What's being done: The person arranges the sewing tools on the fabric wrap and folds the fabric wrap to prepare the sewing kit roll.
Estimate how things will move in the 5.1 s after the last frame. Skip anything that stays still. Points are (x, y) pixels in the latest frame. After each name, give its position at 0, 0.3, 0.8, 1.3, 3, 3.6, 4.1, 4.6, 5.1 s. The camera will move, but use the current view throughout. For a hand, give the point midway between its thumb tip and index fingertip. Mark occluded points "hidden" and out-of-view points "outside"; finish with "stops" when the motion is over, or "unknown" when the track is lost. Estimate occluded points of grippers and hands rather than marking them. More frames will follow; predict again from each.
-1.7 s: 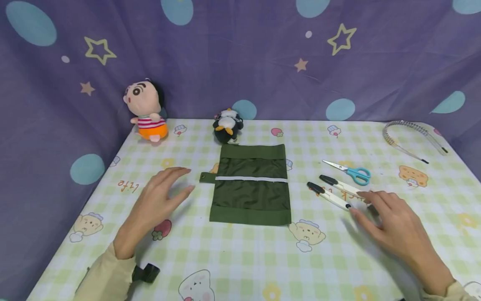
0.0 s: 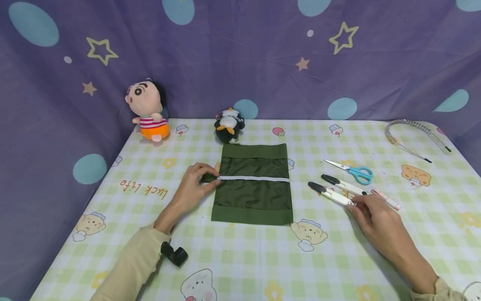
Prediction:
white thread snips with black cap: (331, 194) (330, 192) (328, 187) (321, 181) (275, 163) (266, 161) (261, 162) (258, 164) (254, 169)
right hand: (345, 204) (345, 201) (345, 189) (338, 177) (286, 149) (272, 144) (264, 144) (259, 147) (252, 151)

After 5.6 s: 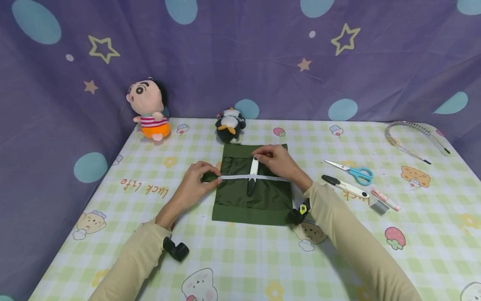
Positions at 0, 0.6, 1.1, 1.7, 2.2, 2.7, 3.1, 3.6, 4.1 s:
white thread snips with black cap: (253, 174) (252, 179) (252, 182) (252, 186) stops
right hand: (249, 156) (246, 161) (246, 164) (244, 167) (244, 169) (248, 166) (262, 164) (289, 162) (314, 167)

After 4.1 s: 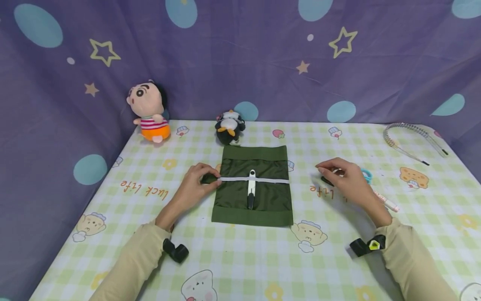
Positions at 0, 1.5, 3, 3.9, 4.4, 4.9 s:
white thread snips with black cap: (331, 181) (331, 181) (345, 185) (343, 176) (333, 173) (308, 166)
right hand: (313, 168) (358, 193) (359, 191) (355, 175) (345, 166) (319, 158)

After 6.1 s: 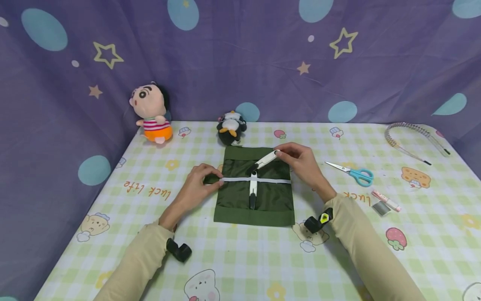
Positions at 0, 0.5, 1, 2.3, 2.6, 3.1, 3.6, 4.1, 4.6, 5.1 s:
white thread snips with black cap: (263, 161) (257, 161) (255, 161) (249, 160) (248, 161) (246, 163) (245, 166) (243, 169) (243, 173) (242, 179)
right hand: (271, 151) (263, 149) (262, 147) (250, 144) (248, 145) (244, 147) (241, 150) (239, 153) (238, 156) (236, 160)

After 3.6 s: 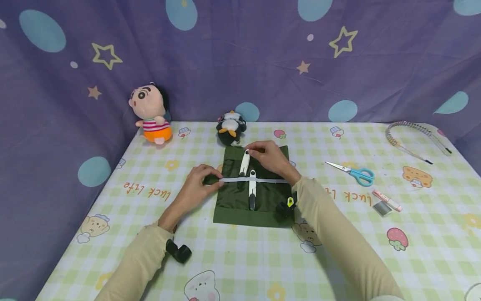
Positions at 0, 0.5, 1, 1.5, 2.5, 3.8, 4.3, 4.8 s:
white thread snips with black cap: (244, 166) (243, 169) (242, 174) (242, 179) (241, 186) stops
right hand: (241, 151) (239, 154) (238, 156) (236, 161) (235, 168) (252, 163) (281, 159) (309, 159)

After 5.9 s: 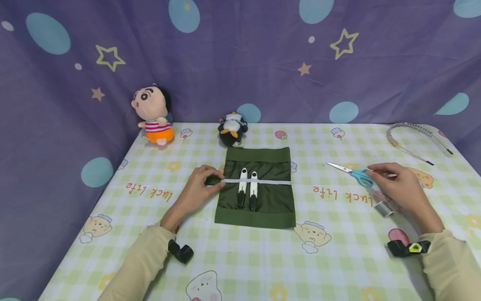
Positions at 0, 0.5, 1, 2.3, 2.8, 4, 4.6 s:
blue-handled scissors: (352, 173) (352, 173) (352, 173) (352, 171) (348, 167) (326, 161) (311, 162)
right hand: (362, 170) (366, 174) (363, 174) (366, 168) (363, 164) (339, 156) (323, 154)

